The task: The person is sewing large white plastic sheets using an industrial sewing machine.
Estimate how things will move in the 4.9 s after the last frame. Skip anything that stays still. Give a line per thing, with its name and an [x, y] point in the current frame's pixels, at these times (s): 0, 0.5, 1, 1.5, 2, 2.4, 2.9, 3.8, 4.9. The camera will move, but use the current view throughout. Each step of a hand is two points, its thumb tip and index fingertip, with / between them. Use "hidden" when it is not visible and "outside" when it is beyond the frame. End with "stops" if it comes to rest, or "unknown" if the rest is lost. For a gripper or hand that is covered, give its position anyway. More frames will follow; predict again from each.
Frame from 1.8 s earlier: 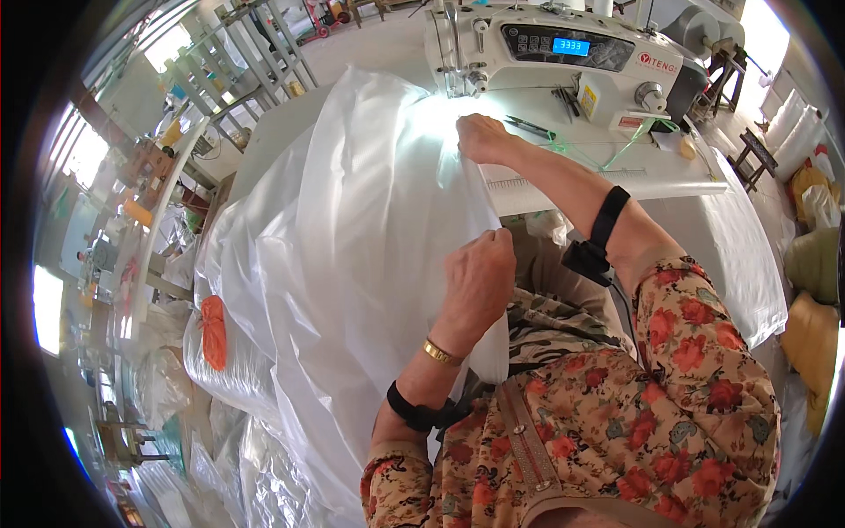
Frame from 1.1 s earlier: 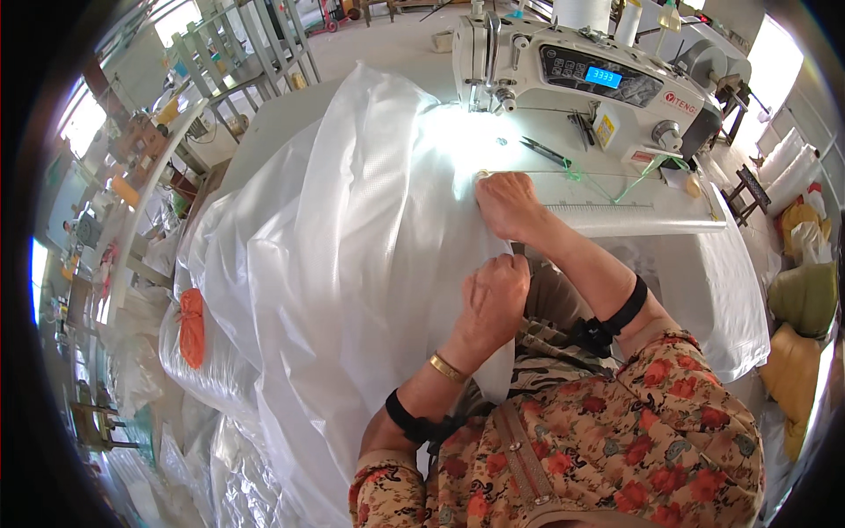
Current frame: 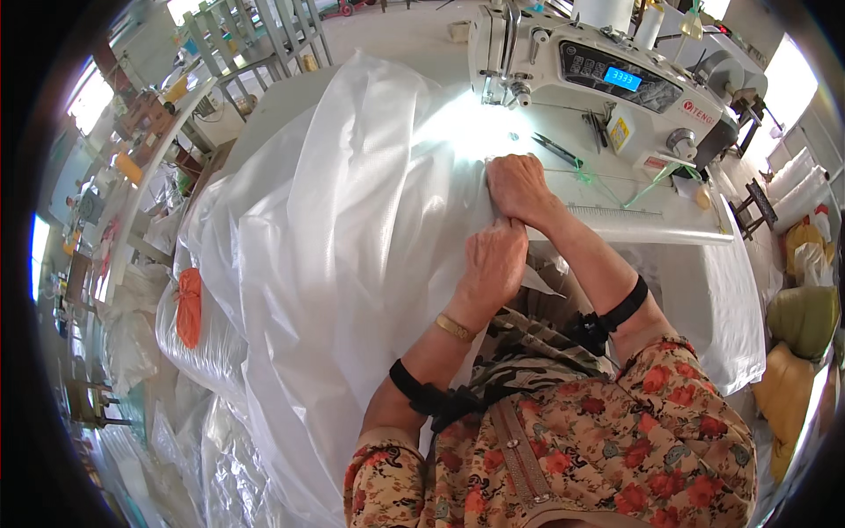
large white plastic sheet: [350, 257] [335, 270] [344, 261] [368, 275] [365, 287] [365, 293] [357, 296] [353, 304] [367, 347]
left hand: [514, 242]/[512, 235] [510, 202]/[511, 203] [501, 285]/[482, 260] [468, 349]/[466, 338] [498, 341]/[492, 330] [497, 301]/[491, 320] [452, 309]/[444, 323] [465, 331]/[465, 327] [468, 314]/[483, 309]
right hand: [496, 179]/[497, 179] [485, 152]/[490, 150] [504, 199]/[516, 177] [542, 295]/[542, 288] [506, 329]/[510, 319] [509, 331]/[504, 320] [507, 265]/[507, 254] [494, 287]/[490, 282] [505, 293]/[491, 291]

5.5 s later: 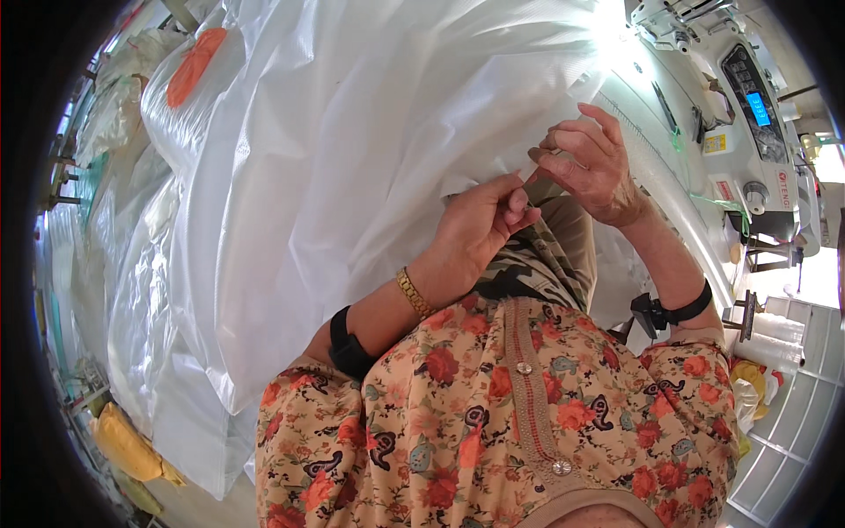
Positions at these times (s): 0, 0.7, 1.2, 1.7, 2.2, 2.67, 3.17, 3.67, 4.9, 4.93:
large white plastic sheet: [357, 152] [353, 154] [357, 151] [360, 152] [379, 134] [406, 83] [439, 44] [432, 23] outside outside
left hand: [517, 173]/[514, 191] [513, 170]/[522, 189] [514, 164]/[499, 199] [522, 173]/[522, 208] [540, 191]/[557, 231] [514, 189]/[520, 179] [524, 188]/[532, 181] [516, 149]/[521, 156] [579, 146]/[583, 147] [581, 139]/[586, 139]
right hand: [554, 171]/[542, 155] [546, 171]/[536, 158] [557, 180]/[548, 174] [553, 174]/[546, 167] [547, 191]/[541, 177] [548, 188]/[555, 177] [553, 146]/[566, 142] [564, 117]/[581, 109] [598, 72]/[611, 64] [599, 69]/[613, 63]

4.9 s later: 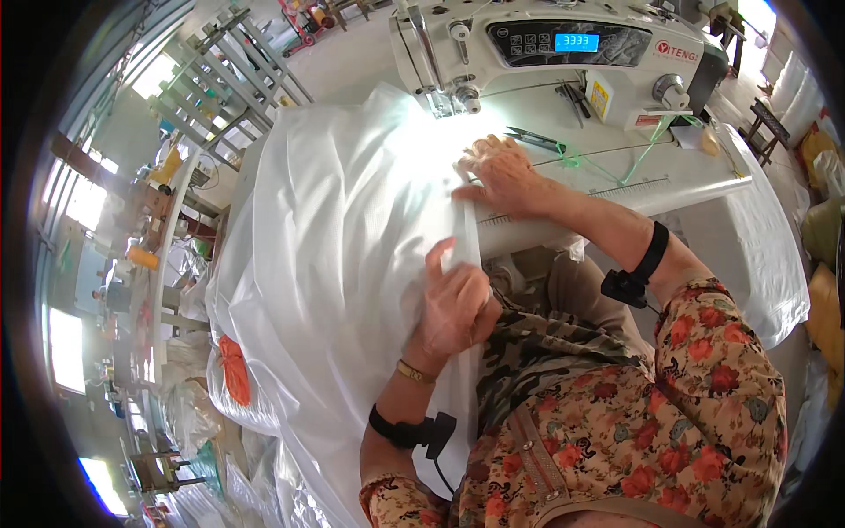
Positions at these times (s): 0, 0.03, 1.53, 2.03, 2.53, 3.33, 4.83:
large white plastic sheet: [350, 257] [349, 258] [334, 273] [340, 282] [335, 272] [325, 279] [322, 305]
black thread snips with green string: [535, 139] [535, 139] [535, 139] [535, 139] [535, 139] [535, 139] [510, 140]
left hand: [482, 291]/[478, 301] [479, 285]/[476, 292] [447, 210]/[446, 198] [450, 224]/[453, 218] [447, 206]/[449, 209] [433, 177]/[429, 183] [418, 160]/[422, 166]
right hand: [459, 194]/[463, 167] [458, 190]/[464, 164] [466, 172]/[452, 170] [464, 173]/[451, 175] [470, 184]/[462, 182] [454, 134]/[458, 124] [518, 152]/[521, 138]

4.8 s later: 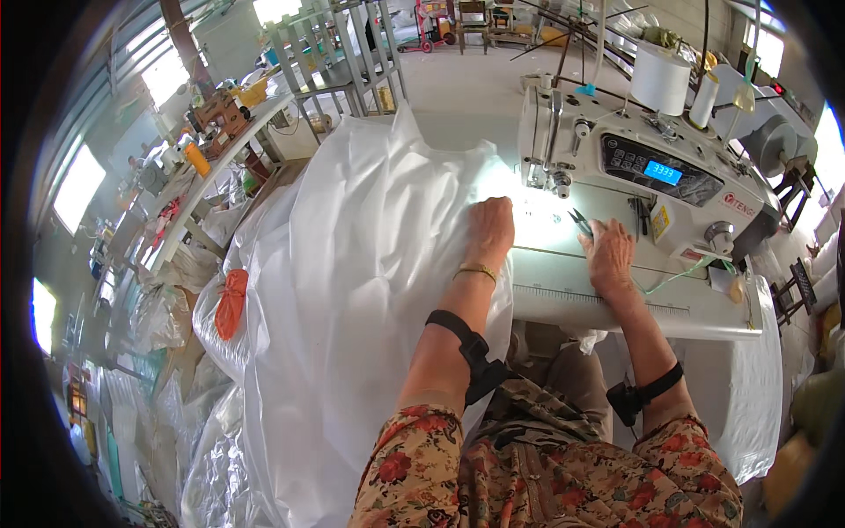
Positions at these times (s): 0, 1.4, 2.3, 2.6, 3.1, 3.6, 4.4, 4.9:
large white plastic sheet: [363, 290] [383, 311] [442, 337] [445, 332] [453, 327] [452, 326] [460, 316] [466, 315]
black thread snips with green string: [584, 226] hidden [564, 249] stops
left hand: [504, 209]/[503, 215] [504, 426]/[517, 418] [504, 255]/[485, 232] [506, 250]/[497, 241] [510, 233]/[503, 225] [512, 235]/[505, 230] [499, 222]/[488, 221] [530, 245]/[524, 236]
right hand: [585, 238]/[591, 228] [530, 290]/[518, 264] [573, 390]/[573, 388] [543, 437]/[540, 441] [560, 413]/[547, 416] [543, 262]/[544, 241] [537, 253]/[533, 246] [525, 258]/[525, 253]

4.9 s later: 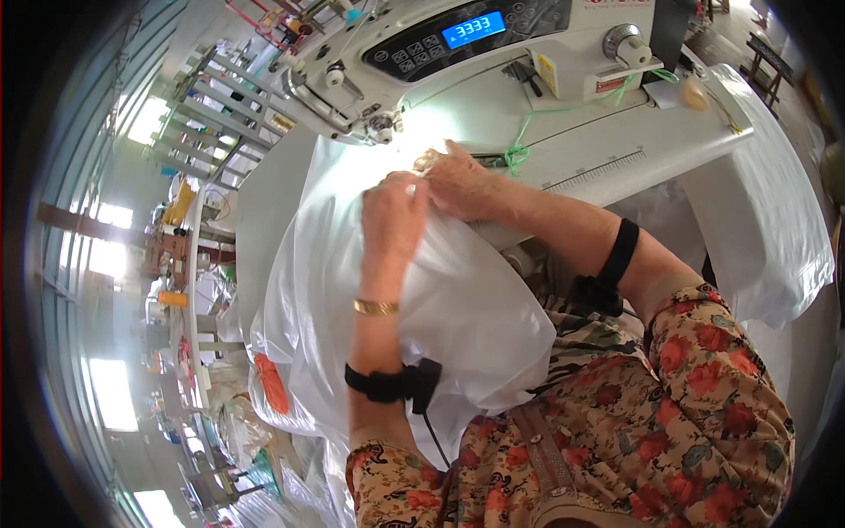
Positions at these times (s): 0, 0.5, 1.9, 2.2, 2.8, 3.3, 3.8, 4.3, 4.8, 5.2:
large white plastic sheet: [409, 290] [387, 300] [375, 284] [374, 286] [375, 280] [366, 284] [364, 298] [397, 362] [400, 354] [402, 352]
black thread snips with green string: [490, 161] hidden hidden hidden [449, 158] [413, 162] [468, 145] [468, 153] stops
left hand: [421, 191]/[412, 187] [442, 217]/[434, 214] [412, 191]/[410, 192] [402, 182]/[400, 184] [385, 179]/[383, 178] [384, 192]/[379, 189] [388, 186]/[387, 191] [332, 448]/[315, 438] [426, 442]/[421, 427] [414, 364]/[401, 359]
right hand: [434, 200]/[435, 194] [430, 163]/[418, 162] [427, 178]/[428, 170] [446, 161]/[451, 150] [455, 153]/[459, 151] [416, 173]/[423, 161] [472, 151]/[469, 130] [349, 220]/[339, 186] [365, 240]/[329, 214] [478, 376]/[466, 371]

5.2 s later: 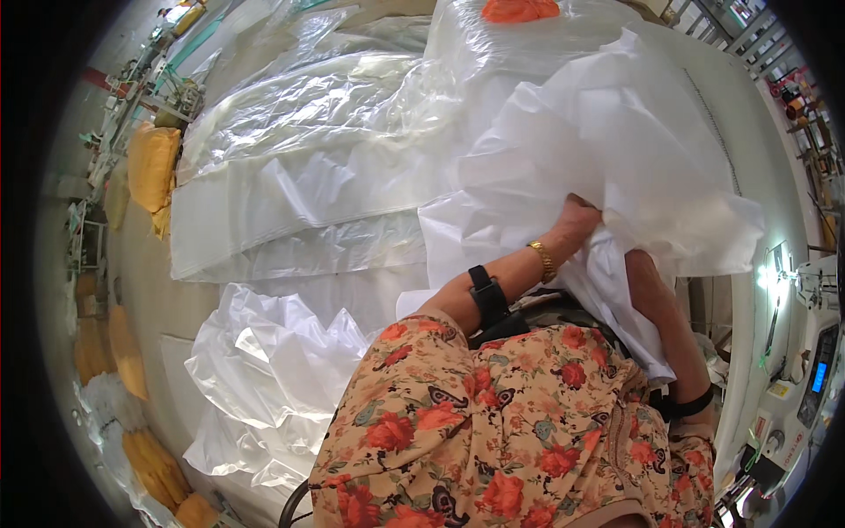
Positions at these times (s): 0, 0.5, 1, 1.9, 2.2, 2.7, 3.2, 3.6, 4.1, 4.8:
large white plastic sheet: [594, 185] [269, 267] [298, 337] hidden hidden hidden hidden hidden hidden hidden
large white plastic sheet: hidden [588, 112] [588, 112] [597, 102] [595, 100] [579, 104] [617, 128] [658, 196] [665, 239] [670, 258]
left hand: [606, 208]/[604, 191] [266, 250]/[266, 246] [243, 200]/[241, 205] [577, 137]/[576, 135] [578, 135]/[575, 133] [558, 88]/[551, 91] [577, 160]/[563, 156] [581, 262]/[602, 261] [626, 288]/[622, 289] [669, 304]/[664, 299]
right hand: [612, 288]/[609, 272] [729, 197]/[722, 184] [732, 213]/[730, 198] [731, 226]/[734, 213] [732, 228]/[733, 213] [732, 230]/[732, 215] [716, 224]/[724, 214] [627, 276]/[636, 261] [628, 334]/[632, 327] [656, 315]/[659, 316]

